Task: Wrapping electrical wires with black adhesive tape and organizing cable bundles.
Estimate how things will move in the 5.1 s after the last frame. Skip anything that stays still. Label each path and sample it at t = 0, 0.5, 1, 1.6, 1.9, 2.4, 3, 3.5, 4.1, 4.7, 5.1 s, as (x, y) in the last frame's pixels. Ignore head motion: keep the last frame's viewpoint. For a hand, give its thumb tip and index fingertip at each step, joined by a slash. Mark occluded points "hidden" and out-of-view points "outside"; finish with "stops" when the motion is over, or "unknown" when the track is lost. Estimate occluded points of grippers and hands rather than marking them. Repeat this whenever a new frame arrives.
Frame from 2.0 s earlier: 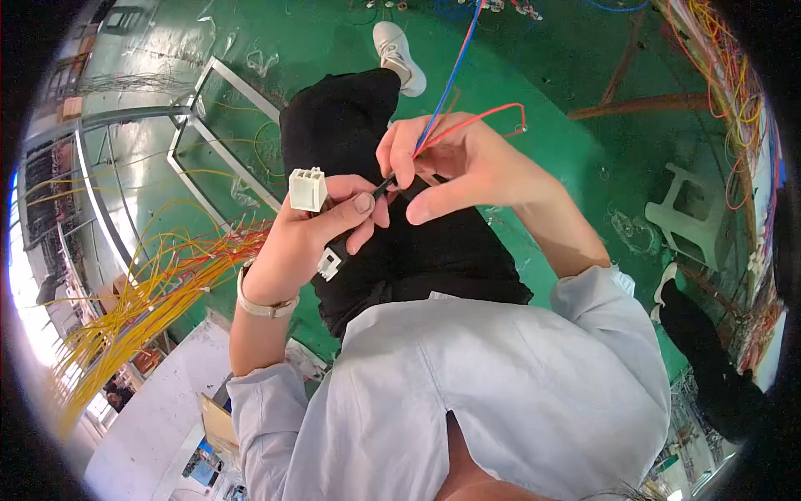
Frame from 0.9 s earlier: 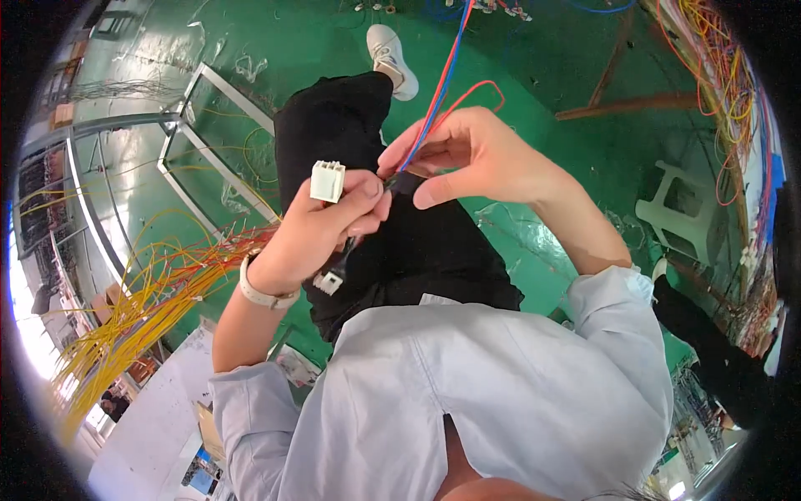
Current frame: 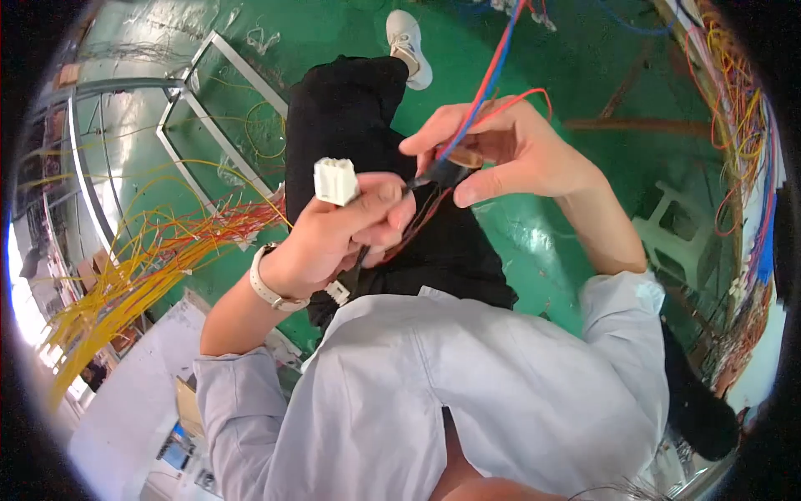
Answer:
multicolored wire harness with white connectors: (407, 188) (365, 152) (402, 121) (394, 139) (407, 142) (413, 140) (323, 121) (307, 162) (275, 280) (357, 321) (443, 212)
roll of black tape: (453, 167) (436, 139) (439, 104) (444, 131) (436, 106) (474, 145) (615, 15) hidden hidden hidden hidden
left hand: (393, 181)/(394, 223) (358, 146)/(368, 179) (393, 116)/(397, 138) (384, 131)/(379, 160) (395, 138)/(382, 171) (405, 139)/(395, 163) (296, 125)/(286, 147) (270, 153)/(305, 182) (177, 280)/(199, 275) (291, 285)/(309, 291) (440, 108)/(486, 112)
right hand: (458, 199)/(426, 157) (452, 149)/(406, 120) (433, 132)/(408, 85) (429, 144)/(407, 128) (436, 110)/(420, 72) (457, 132)/(439, 109) (638, 188)/(626, 194) (390, 140)/(354, 81) (330, 278)/(319, 267) (526, 30)/(506, 47) (445, 302)/(453, 298)

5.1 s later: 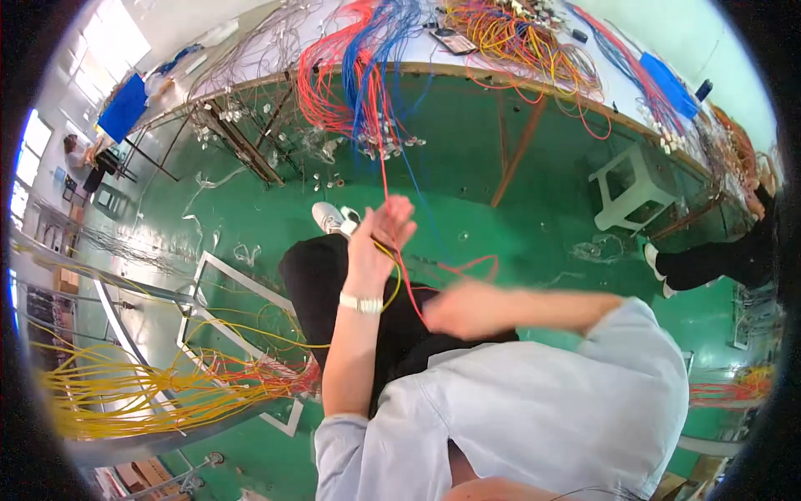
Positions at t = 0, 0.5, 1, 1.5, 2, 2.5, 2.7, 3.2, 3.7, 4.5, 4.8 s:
multicolored wire harness with white connectors: (400, 261) (414, 269) (413, 226) (357, 208) (323, 269) (360, 246) (304, 245) (264, 266) (310, 292) (343, 324) (350, 343)
left hand: (367, 207)/(393, 199) (412, 275)/(421, 273) (396, 184)/(425, 181) (326, 161)/(343, 159) (272, 232)/(280, 230) (325, 218)/(347, 202) (251, 229)/(258, 235) (197, 258)/(207, 257) (240, 273)/(244, 260) (362, 349)/(381, 366) (322, 360)/(342, 358)
right hand: (442, 322)/(448, 320) (424, 144)/(413, 157) (442, 175)/(439, 185) (406, 272)/(409, 276) (544, 261)/(542, 248) (372, 220)/(371, 229) (489, 229)/(488, 239) (427, 226)/(424, 206) (345, 288)/(336, 271) (241, 241)/(246, 212) (195, 257)/(201, 289)

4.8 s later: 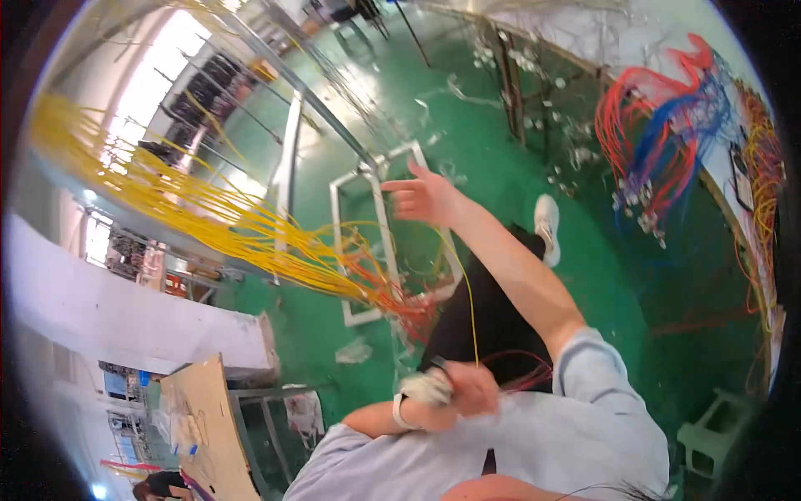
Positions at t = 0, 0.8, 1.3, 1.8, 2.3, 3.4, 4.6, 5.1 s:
multicolored wire harness with white connectors: (482, 366) (542, 240) (482, 198) (554, 250) (549, 270) (560, 273) (535, 282) (504, 271)
left hand: (460, 380)/(473, 388) (519, 236)/(518, 238) (419, 136)/(437, 123) (546, 257)/(545, 255) (550, 205)/(569, 232) (569, 242)/(575, 253) (525, 246)/(527, 262) (488, 229)/(492, 248)
right hand: (417, 164)/(399, 190) (502, 161)/(491, 142) (554, 255)/(550, 267) (517, 93)/(504, 122) (580, 235)/(575, 248) (577, 257)/(574, 279) (593, 221)/(572, 239) (742, 159)/(743, 151)

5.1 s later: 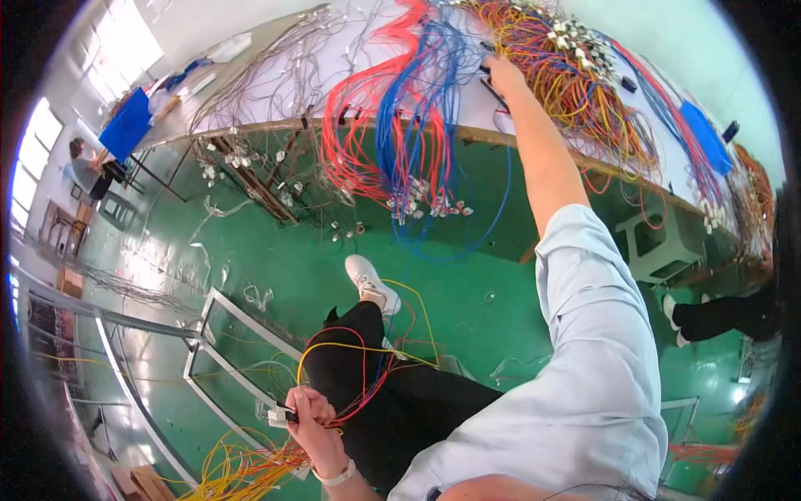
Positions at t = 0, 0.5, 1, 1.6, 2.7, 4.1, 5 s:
multicolored wire harness with white connectors: (338, 407) (342, 386) (360, 435) (360, 434) (320, 431) (359, 449) (362, 457)
roll of black tape: (486, 66) (355, 350) (342, 462) (315, 472) (310, 491) hidden hidden
left hand: (295, 388)/(311, 399) (316, 378)/(325, 390) (346, 431)/(371, 445) (355, 420)/(350, 421) (310, 432)/(330, 435) (355, 462)/(361, 464) (354, 462)/(374, 468)
right hand: (492, 74)/(489, 66) (395, 317)/(364, 298) (375, 409)/(333, 414) (371, 444)/(329, 416) (345, 438)/(306, 421) (374, 451)/(374, 442) (389, 267)/(358, 235)

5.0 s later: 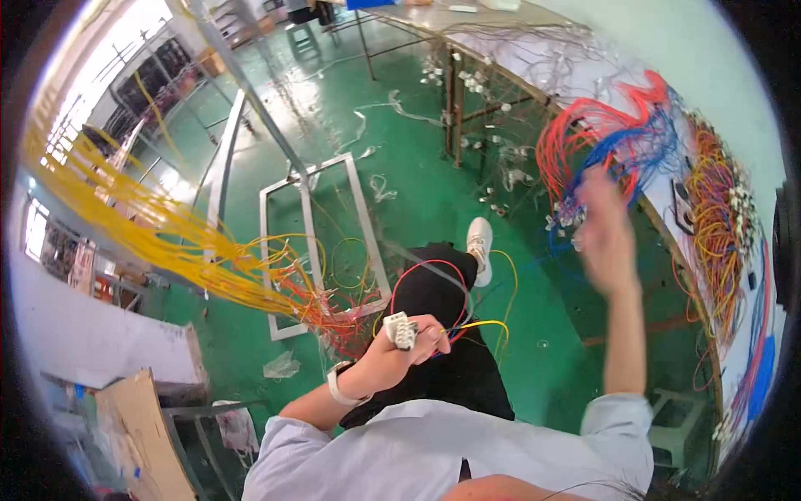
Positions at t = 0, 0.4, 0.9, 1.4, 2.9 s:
multicolored wire harness with white connectors: (448, 331) (410, 313) (451, 355) (428, 351) (436, 237)
left hand: (438, 328)/(442, 349) (393, 316)/(416, 298) (469, 360)/(456, 368) (421, 351)/(427, 350) (368, 169)/(377, 186)
right hand: (582, 228)/(584, 191) (457, 306)/(453, 297) (395, 234)/(365, 238) (438, 274)/(457, 280) (566, 354)/(568, 352)

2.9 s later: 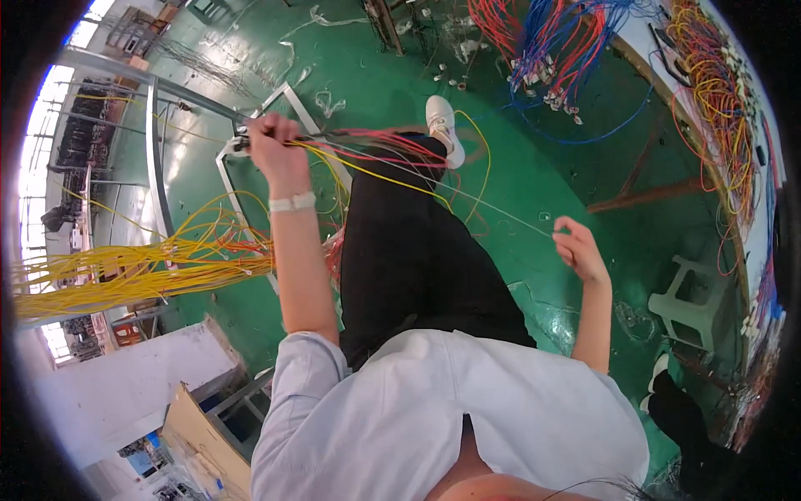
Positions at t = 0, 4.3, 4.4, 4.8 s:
multicolored wire harness with white connectors: (344, 148) (232, 12) outside (498, 62)
right hand: (555, 233)/(557, 231) (396, 74)/(412, 109) (491, 41)/(489, 65) (466, 62)/(460, 71)

